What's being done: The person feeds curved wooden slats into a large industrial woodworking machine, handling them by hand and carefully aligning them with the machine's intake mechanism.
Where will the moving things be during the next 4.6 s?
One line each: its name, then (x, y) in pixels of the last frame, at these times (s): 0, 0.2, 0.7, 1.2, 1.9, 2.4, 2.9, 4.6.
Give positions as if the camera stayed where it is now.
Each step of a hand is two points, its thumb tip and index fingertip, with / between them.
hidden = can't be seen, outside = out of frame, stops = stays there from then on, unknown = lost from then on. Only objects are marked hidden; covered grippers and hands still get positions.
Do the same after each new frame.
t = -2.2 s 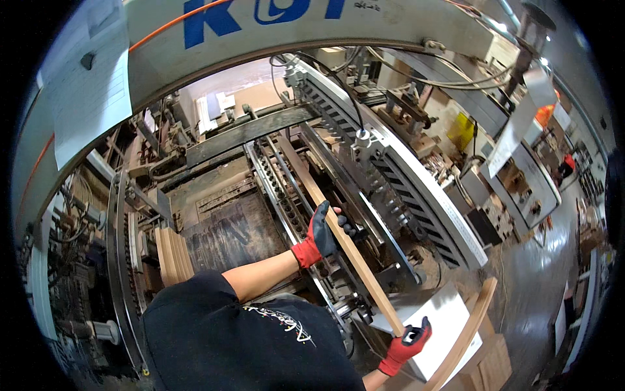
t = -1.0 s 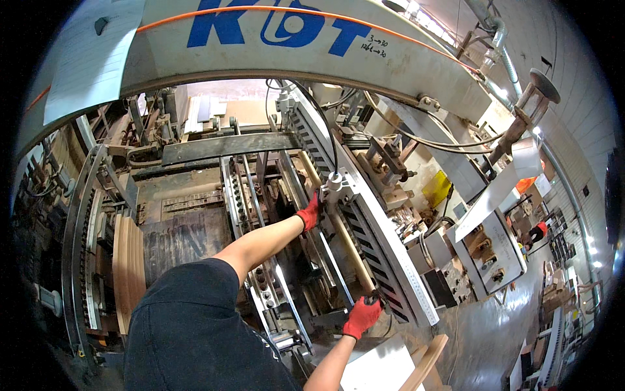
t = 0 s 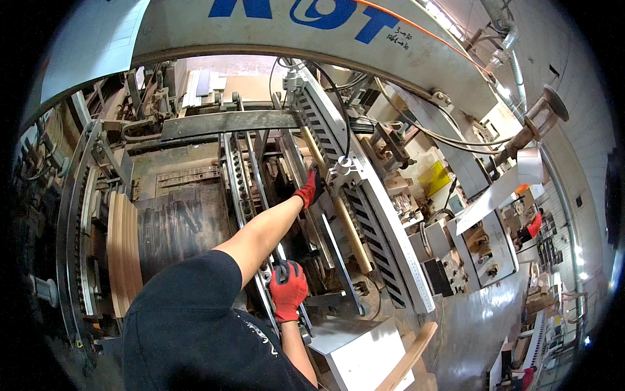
long wooden slat: (336, 199) hidden hidden hidden hidden (313, 206) (268, 197) (114, 245)
left hand: (311, 167)/(323, 174) (321, 174)/(330, 179) (312, 172)/(325, 185) (278, 253)/(283, 228) (279, 254)/(281, 229) (311, 232)/(318, 236) (265, 242)/(263, 251) (132, 288)/(119, 286)
right hand: (275, 271)/(286, 263) (280, 277)/(290, 270) (277, 271)/(287, 265) (343, 263)/(357, 269) (346, 262)/(358, 267) (333, 298)/(332, 294) (296, 303)/(302, 304) (311, 304)/(314, 306)

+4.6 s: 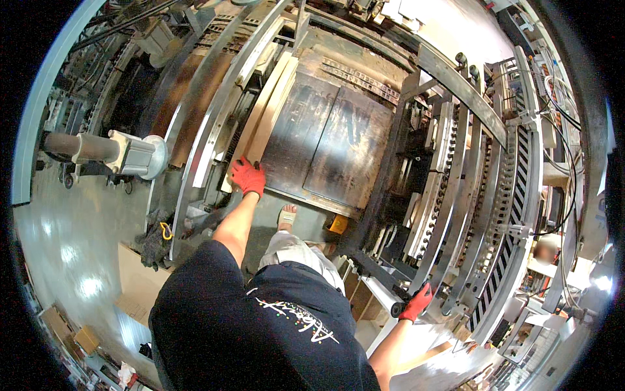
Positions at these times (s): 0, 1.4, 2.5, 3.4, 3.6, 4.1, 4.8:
long wooden slat: (423, 358) (423, 358) (402, 369) (446, 373) (483, 305) (477, 235) (491, 227)
left hand: (258, 166)/(241, 156) (295, 201)/(293, 208) (437, 203)/(441, 173) (446, 218)/(461, 195) (449, 278)/(465, 256) (488, 209)/(485, 211) (501, 188)/(497, 200)
right hand: (427, 283)/(423, 283) (420, 276)/(422, 278) (397, 361)/(395, 374) (411, 357)/(413, 352) (419, 335)/(426, 339) (434, 297)/(446, 302) (459, 281)/(462, 287)

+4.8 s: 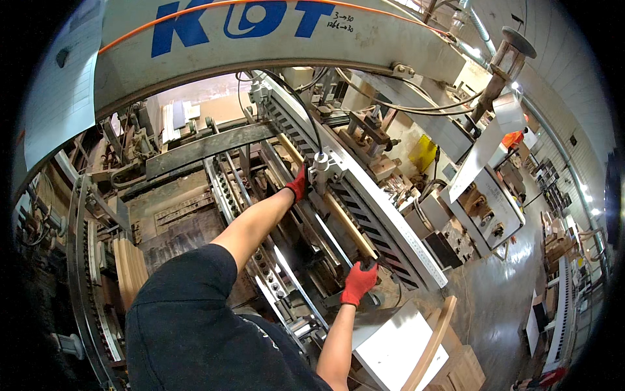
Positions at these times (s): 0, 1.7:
left hand: (304, 162)/(318, 172) (305, 178)/(305, 172)
right hand: (361, 264)/(375, 263) (274, 273)/(288, 257)

